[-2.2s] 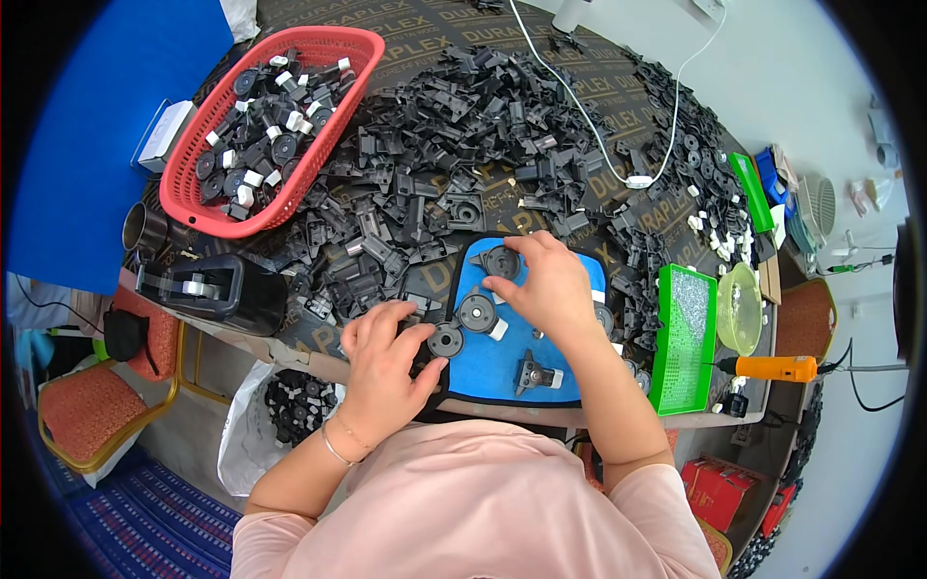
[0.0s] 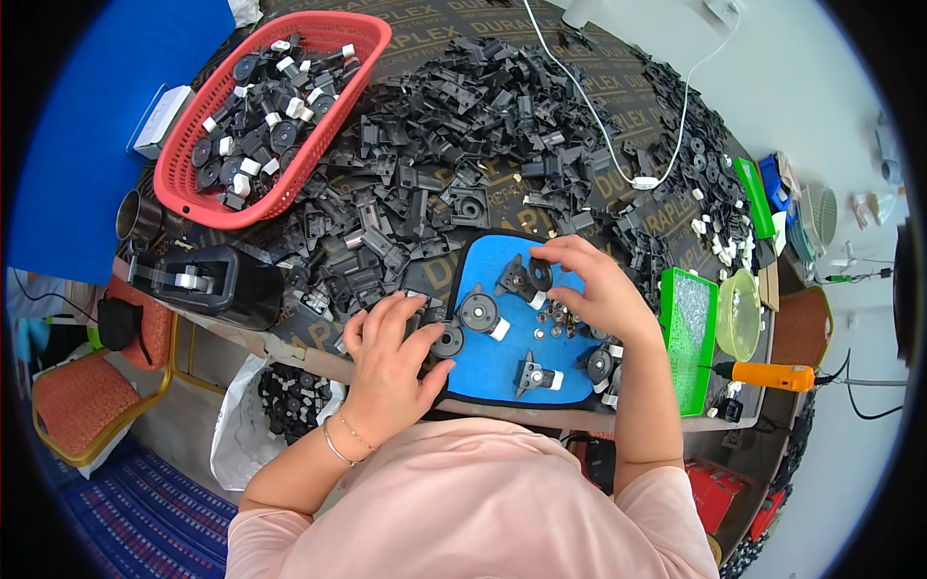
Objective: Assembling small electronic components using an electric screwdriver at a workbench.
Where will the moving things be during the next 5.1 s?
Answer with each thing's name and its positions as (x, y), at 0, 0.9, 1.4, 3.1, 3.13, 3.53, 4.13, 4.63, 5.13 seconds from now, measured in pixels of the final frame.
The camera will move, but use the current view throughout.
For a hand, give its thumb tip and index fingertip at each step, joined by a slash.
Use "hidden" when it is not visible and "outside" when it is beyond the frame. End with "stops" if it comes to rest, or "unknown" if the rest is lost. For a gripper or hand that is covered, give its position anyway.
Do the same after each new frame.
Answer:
orange electric screwdriver: (768, 375) (768, 375) (768, 375) (768, 375) (768, 375) (768, 374) (758, 388) (755, 390) (742, 410)
round black plastic component: (446, 340) (446, 339) (446, 339) (534, 376) (535, 375) (513, 366) (509, 365) (510, 368) (527, 371)
round black plastic component: (537, 274) (517, 281) stops
left hand: (442, 368)/(438, 331) (441, 368)/(438, 331) (447, 361)/(433, 326) (519, 402)/(524, 359) (518, 401)/(527, 357) (507, 389)/(519, 347) (503, 386)/(514, 347) (506, 388)/(515, 347) (522, 391)/(528, 350)
right hand: (554, 298)/(535, 252) (535, 302)/(519, 261) (536, 325)/(529, 269) (732, 392)/(776, 408) (743, 395)/(782, 415) (755, 367)/(776, 356) (748, 362)/(756, 362) (746, 365)/(751, 363) (728, 405)/(726, 373)

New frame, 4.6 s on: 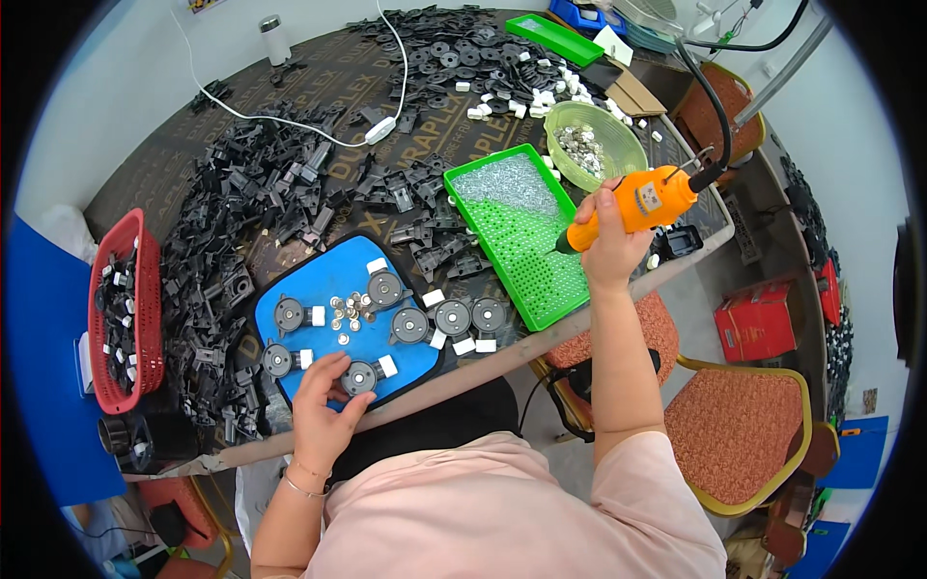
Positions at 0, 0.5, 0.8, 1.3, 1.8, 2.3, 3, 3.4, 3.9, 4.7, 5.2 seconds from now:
orange electric screwdriver: (634, 207) (473, 281) (367, 331) (355, 342) (486, 319) (644, 250) (636, 250) (634, 252) (637, 250) (385, 349) (384, 354)
round black plastic component: (358, 379) (364, 375) (362, 378) (363, 375) (373, 378) (393, 370) (396, 372) stops
left hand: (370, 398)/(347, 361) (380, 392)/(355, 356) (384, 394)/(360, 358) (384, 392)/(360, 358) (390, 393)/(369, 360) (404, 390)/(388, 354) (409, 390)/(390, 355) (410, 389)/(390, 354) (410, 390)/(390, 355) (416, 386)/(397, 352) (419, 388)/(400, 356)
right hand: (602, 189)/(610, 182) (473, 283)/(466, 241) (335, 359)/(344, 319) (331, 387)/(334, 334) (462, 370)/(439, 317) (611, 238)/(621, 218) (606, 236)/(615, 218) (606, 237)/(612, 219) (612, 234)/(620, 219) (369, 370)/(377, 321) (364, 387)/(362, 338)

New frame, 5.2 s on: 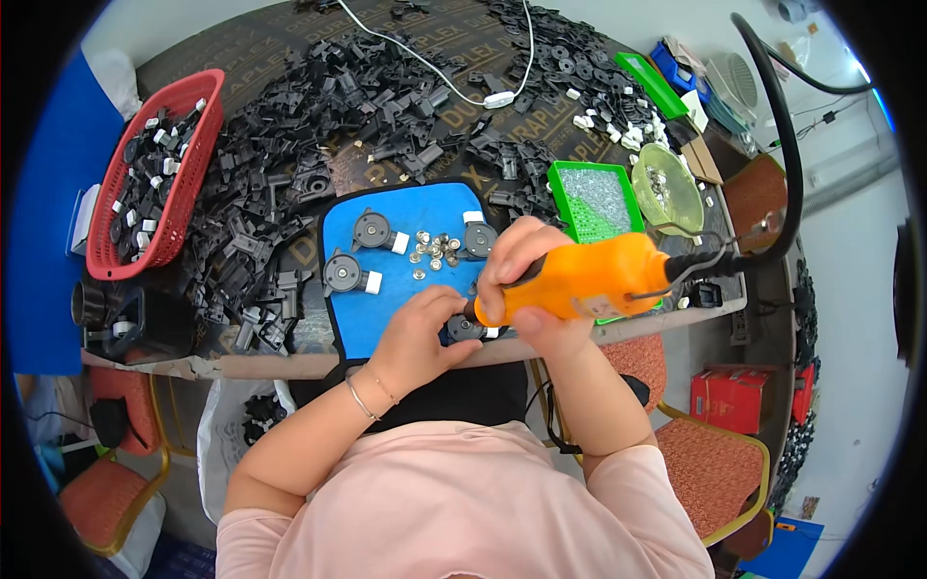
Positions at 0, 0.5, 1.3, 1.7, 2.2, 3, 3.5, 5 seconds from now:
orange electric screwdriver: (579, 282) (709, 288) (706, 291) (642, 309) (585, 313) (727, 297) (717, 301) (729, 298)
round black plastic component: (372, 230) (372, 230) (372, 230) (372, 230) (372, 230) (386, 239) (379, 238) (416, 304)
left hand: (472, 347)/(465, 310) (467, 346)/(454, 304) (466, 347)/(457, 305) (468, 345)/(462, 302) (468, 346)/(464, 304) (426, 290)/(399, 222) (393, 278)/(378, 199) (423, 332)/(413, 280)
right hand: (510, 315)/(507, 270) (689, 276)/(694, 260) (687, 277)/(693, 264) (614, 332)/(592, 284) (504, 344)/(503, 301) (732, 294)/(721, 265) (704, 285)/(711, 273) (725, 291)/(716, 265)

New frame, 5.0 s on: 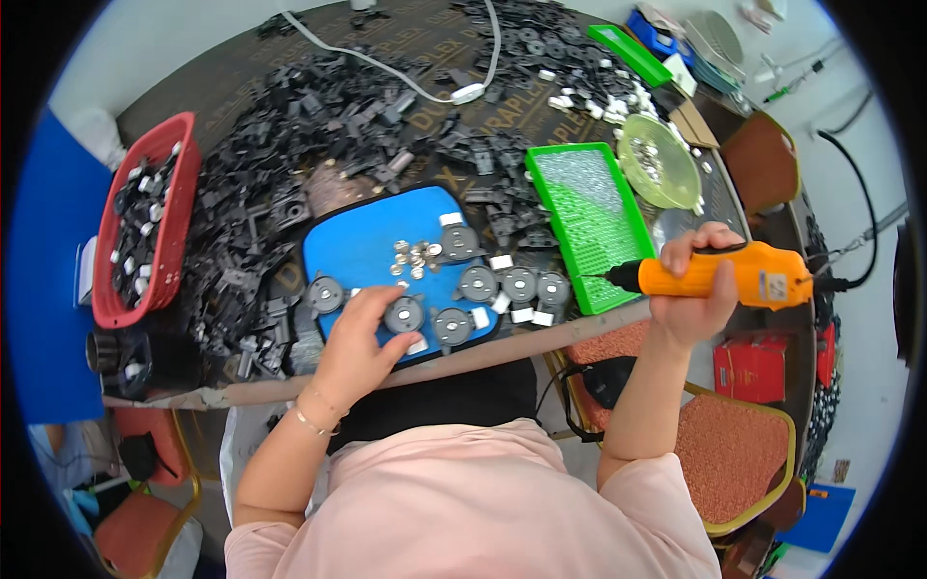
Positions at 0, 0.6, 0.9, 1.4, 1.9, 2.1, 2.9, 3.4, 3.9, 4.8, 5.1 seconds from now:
orange electric screwdriver: (727, 275) (499, 243) (472, 245) (705, 230) (697, 230) (698, 228) (643, 259) (454, 249) (536, 231) (675, 201) (674, 201)
right hand: (722, 268)/(710, 239) (422, 276)/(427, 242) (394, 288)/(401, 250) (685, 212)/(689, 198) (681, 209)/(688, 200) (679, 207)/(686, 199) (636, 263)/(607, 225) (374, 294)/(381, 256) (512, 281)/(469, 213) (646, 184)/(655, 175) (648, 183)/(656, 176)

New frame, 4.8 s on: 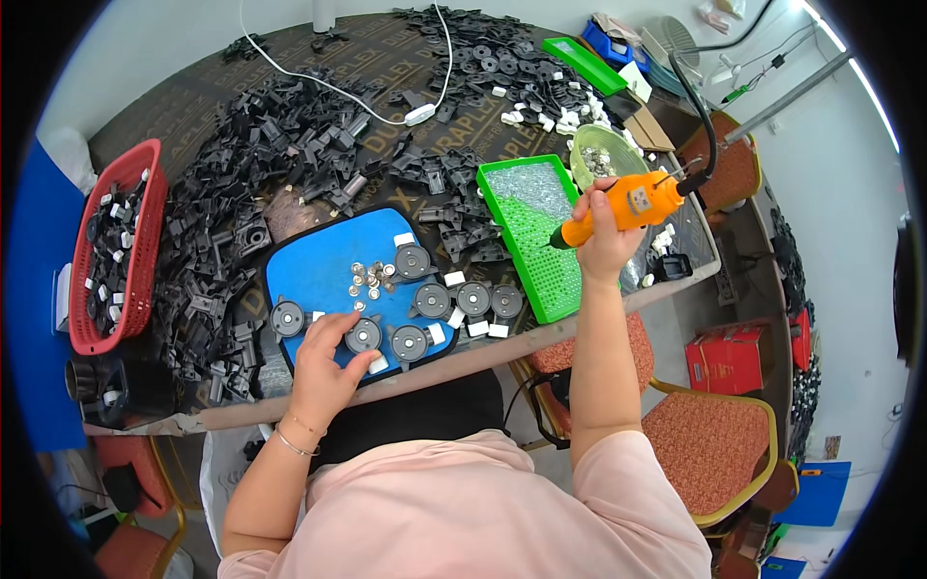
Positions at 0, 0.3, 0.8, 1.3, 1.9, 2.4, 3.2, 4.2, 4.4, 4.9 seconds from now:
orange electric screwdriver: (624, 207) (623, 207) (498, 292) (418, 305) (650, 226) (647, 227) (662, 226) (363, 273) (354, 279) (629, 213)
round black plastic component: (362, 336) (361, 335) (369, 334) (366, 337) (382, 327) stops
round black plastic component: (287, 318) (287, 318) (287, 318) (287, 318) (287, 318) (303, 320) (294, 316) (333, 347) stops
left hand: (377, 358)/(355, 318) (374, 358)/(355, 316) (384, 353)/(365, 313) (383, 354)/(366, 313) (397, 347)/(380, 304) (333, 345)/(297, 291) (341, 337)/(269, 285) (358, 363)/(335, 332) stops
right hand: (594, 192)/(603, 183) (596, 192)/(604, 184) (452, 323)/(436, 278) (345, 357)/(346, 315) (632, 215)/(623, 189) (623, 210)/(630, 200) (650, 206)/(650, 195) (308, 319)/(310, 285) (299, 331)/(302, 293) (607, 203)/(596, 176)

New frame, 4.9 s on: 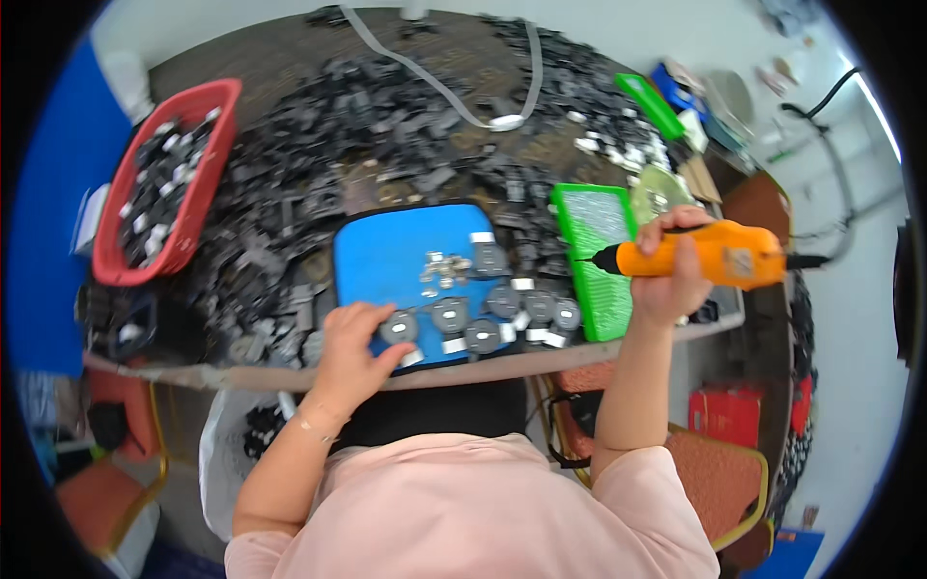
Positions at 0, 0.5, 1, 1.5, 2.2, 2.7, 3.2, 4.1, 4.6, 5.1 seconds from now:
orange electric screwdriver: (701, 256) (697, 261) (695, 263) (661, 268) (488, 267) (474, 283) (635, 253) (686, 249) (615, 297) (498, 312)
left hand: (408, 352)/(391, 312) (390, 350)/(378, 311) (397, 351)/(379, 311) (407, 350)/(390, 311) (412, 349)/(396, 315) (412, 351)/(396, 310) (411, 353)/(397, 311) (399, 352)/(381, 311) (412, 351)/(397, 308) (413, 351)/(398, 306)
right hand: (687, 244)/(679, 220) (682, 241)/(686, 237) (679, 244)/(683, 239) (651, 267)/(632, 236) (414, 293)/(416, 256) (385, 322)/(393, 285) (651, 273)/(608, 219) (666, 230)/(674, 225) (601, 312)/(579, 269) (409, 358)/(412, 311)

